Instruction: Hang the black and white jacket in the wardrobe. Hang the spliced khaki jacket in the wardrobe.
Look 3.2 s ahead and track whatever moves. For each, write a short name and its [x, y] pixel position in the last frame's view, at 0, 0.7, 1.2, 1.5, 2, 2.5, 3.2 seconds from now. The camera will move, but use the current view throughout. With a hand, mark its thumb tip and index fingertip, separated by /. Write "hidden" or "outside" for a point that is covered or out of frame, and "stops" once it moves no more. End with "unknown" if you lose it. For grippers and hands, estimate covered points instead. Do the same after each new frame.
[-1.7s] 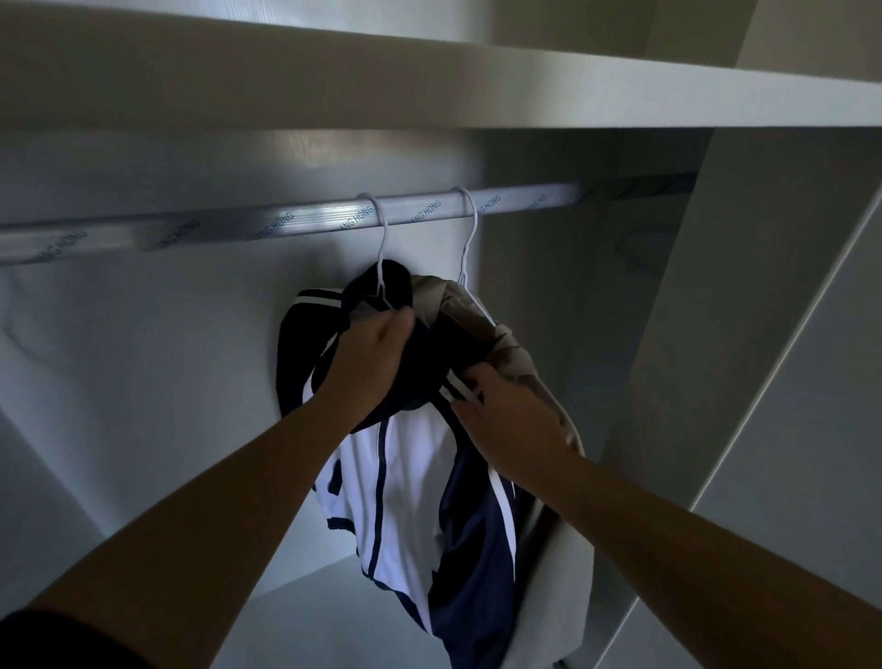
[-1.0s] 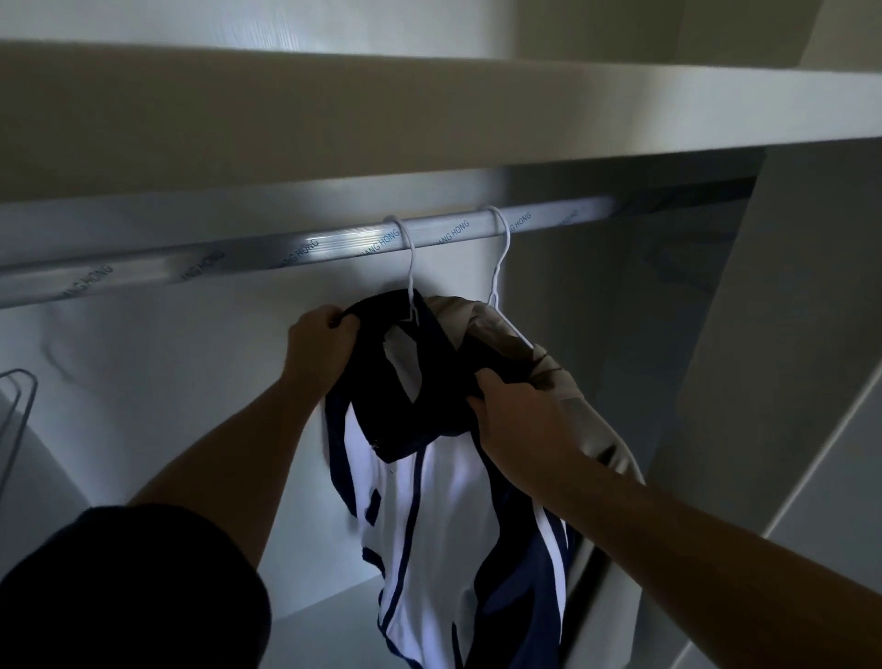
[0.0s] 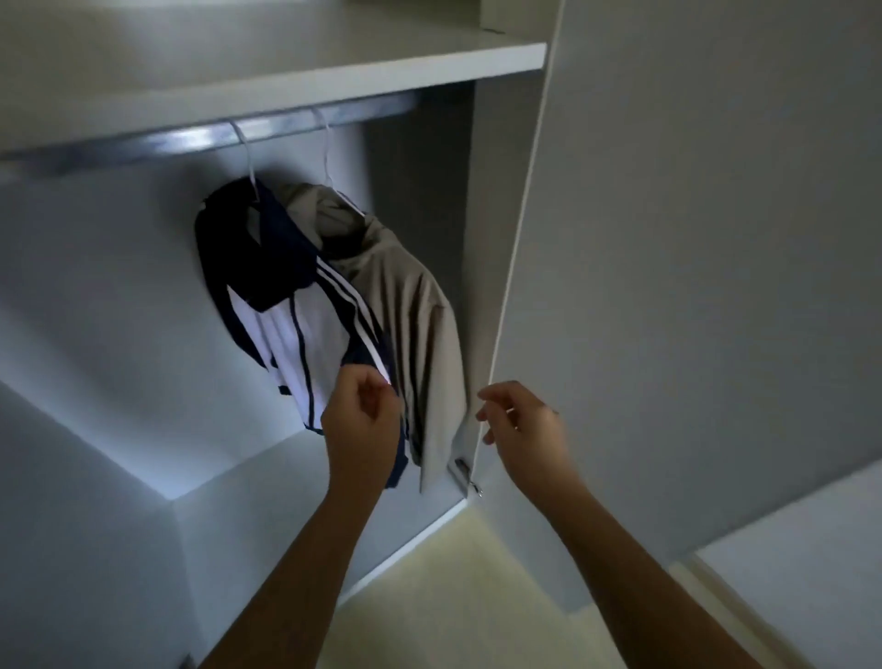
left hand: [382, 391]/[387, 392] outside unknown
right hand: [492, 405]/[478, 401] outside unknown

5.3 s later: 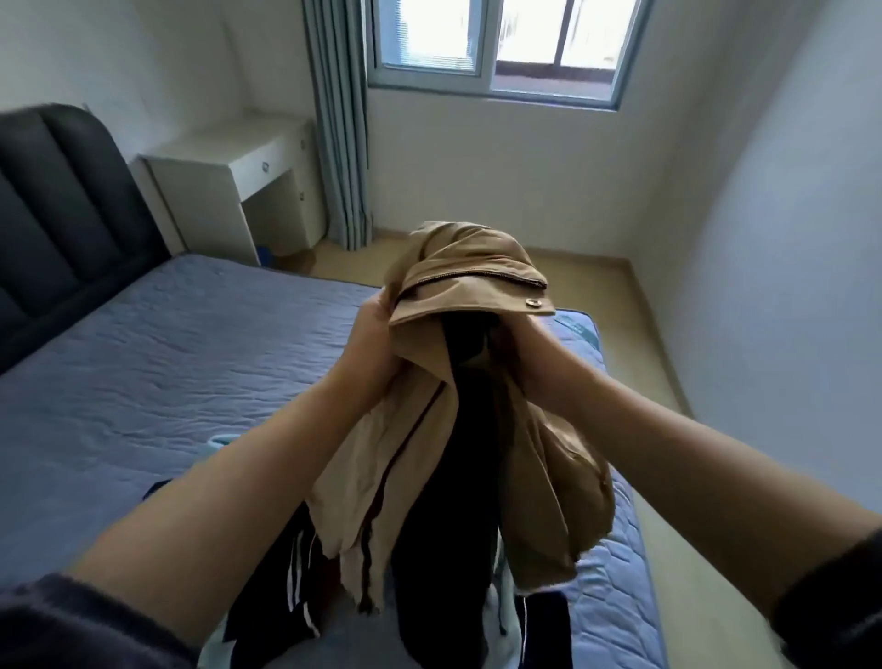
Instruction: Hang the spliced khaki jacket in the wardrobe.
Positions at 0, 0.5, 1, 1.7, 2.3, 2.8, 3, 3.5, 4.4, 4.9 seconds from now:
khaki and black spliced jacket: [462, 428] [565, 378] [692, 427] [575, 573] [554, 590] [465, 504] [393, 457] [362, 497] [521, 515] [522, 596]
light blue patterned fleece top: [503, 614] [503, 614] [503, 614] [468, 469] [441, 480] [323, 475] [237, 444] [222, 465] [244, 570] [244, 570]
left hand: [419, 296]/[431, 295] [555, 376]/[538, 328] [627, 411]/[636, 405] [489, 537]/[488, 513] [447, 511]/[453, 508] [281, 414]/[280, 411] [203, 379]/[198, 369] [266, 468]/[271, 449] [507, 317]/[519, 341] [624, 394]/[631, 392]
right hand: [473, 302]/[470, 300] [637, 235]/[634, 237] [791, 273]/[789, 242] [589, 500]/[578, 487] [555, 543]/[531, 517] [443, 411]/[422, 402] [390, 361]/[366, 346] [375, 437]/[372, 414] [570, 387]/[560, 366] [580, 375]/[579, 448]

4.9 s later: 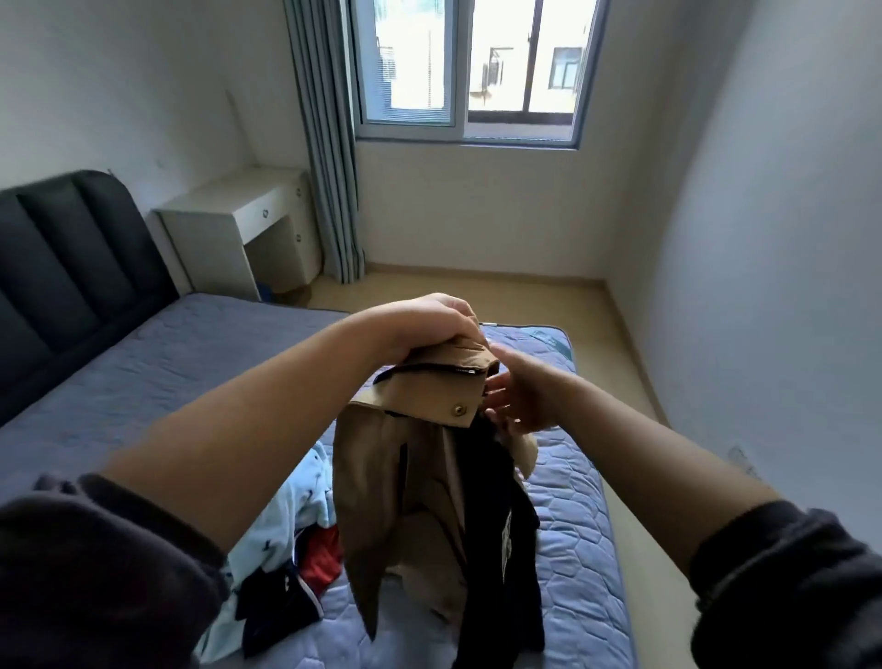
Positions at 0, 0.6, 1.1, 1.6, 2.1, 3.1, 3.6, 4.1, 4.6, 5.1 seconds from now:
khaki and black spliced jacket: [441, 497] [450, 475] [468, 417] [485, 424] [463, 412] [447, 426] [456, 475] [427, 440] [466, 437] [456, 501]
left hand: [482, 343]/[482, 340] [399, 378]/[402, 379] [446, 301]/[447, 295] [310, 264]/[310, 273] [303, 199]/[311, 217] [351, 250]/[347, 240] [365, 278]/[355, 304] [370, 197]/[386, 214] [419, 279]/[433, 273] [386, 577]/[400, 575]
right hand: [479, 345]/[477, 393] [457, 309]/[456, 308] [505, 180]/[493, 185] [578, 231]/[590, 233] [651, 345]/[639, 345] [559, 238]/[565, 232] [579, 283]/[591, 307] [522, 212]/[488, 233] [511, 267]/[508, 276] [461, 589]/[465, 576]

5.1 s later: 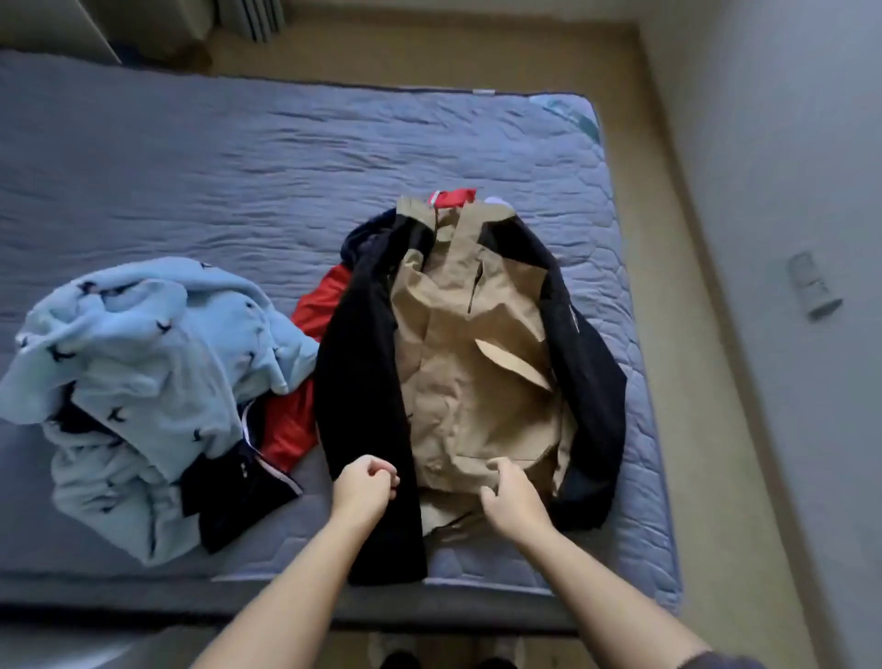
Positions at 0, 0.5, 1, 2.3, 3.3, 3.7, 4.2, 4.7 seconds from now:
khaki and black spliced jacket: [469, 366] [456, 371] [457, 379] [457, 383] [456, 405] [457, 403] [456, 411] [459, 413]
left hand: [376, 479]/[396, 477] [405, 529]/[400, 512] [347, 523]/[352, 526] [357, 506]/[352, 513] [461, 513]/[458, 527] [451, 510]/[452, 505] [446, 481]/[442, 476] [451, 471]/[447, 469]
right hand: [485, 484]/[486, 462] [434, 482]/[426, 452] [427, 470]/[425, 461] [532, 479]/[527, 474] [480, 497]/[500, 479] [484, 506]/[478, 509] [468, 498]/[463, 491] [472, 490]/[468, 481]

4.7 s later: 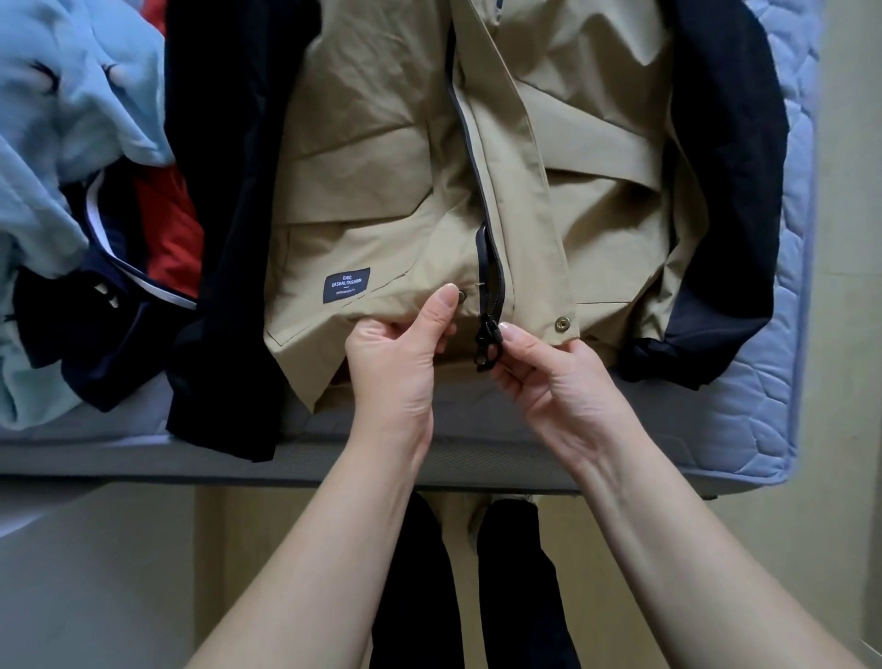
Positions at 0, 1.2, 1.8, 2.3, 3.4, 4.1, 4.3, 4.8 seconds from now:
khaki and black spliced jacket: [475, 172] [478, 191] [474, 189] [469, 200] [470, 163] [485, 136] [477, 127] [476, 126]
left hand: [455, 291]/[447, 290] [484, 334]/[478, 363] [470, 336]/[481, 368] [470, 342]/[469, 385] [453, 311]/[413, 330] [459, 374]/[458, 378] [500, 332]/[459, 323] [502, 277]/[471, 286]
right hand: [499, 329]/[490, 311] [501, 332]/[517, 317] [509, 356]/[524, 329] [509, 338]/[520, 343] [510, 272]/[540, 282] [523, 173]/[535, 188] [507, 186]/[531, 198] [508, 188]/[522, 186]

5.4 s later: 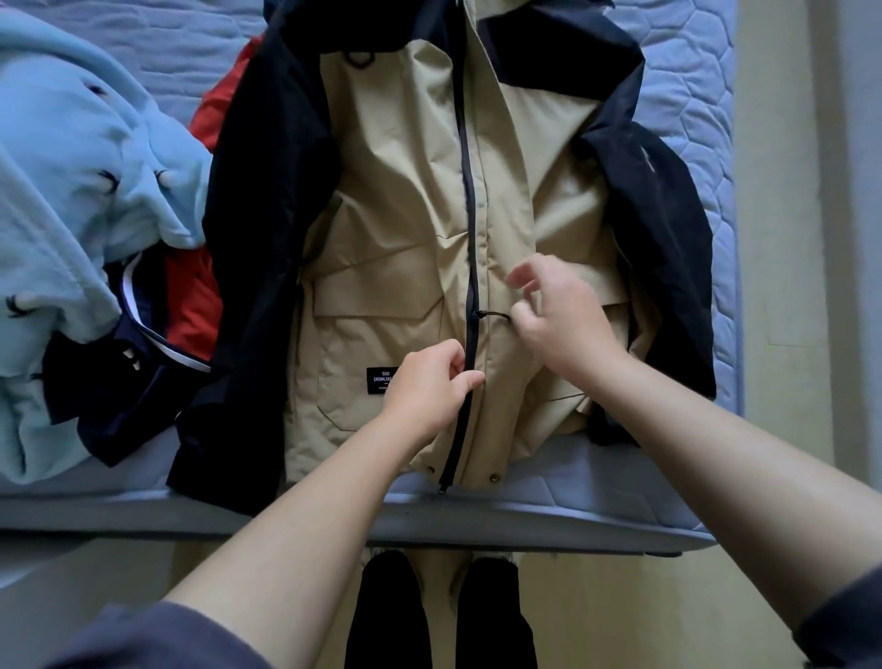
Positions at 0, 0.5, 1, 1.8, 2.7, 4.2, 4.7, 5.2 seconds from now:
left hand: [479, 367]/[455, 378] [478, 372]/[457, 383] [474, 380]/[450, 390] [472, 299]/[459, 309] [467, 310]/[461, 319] unknown
right hand: [519, 298]/[507, 278] [477, 323]/[493, 329] [488, 320]/[486, 329] [499, 175]/[487, 192] [522, 87]/[506, 110] unknown

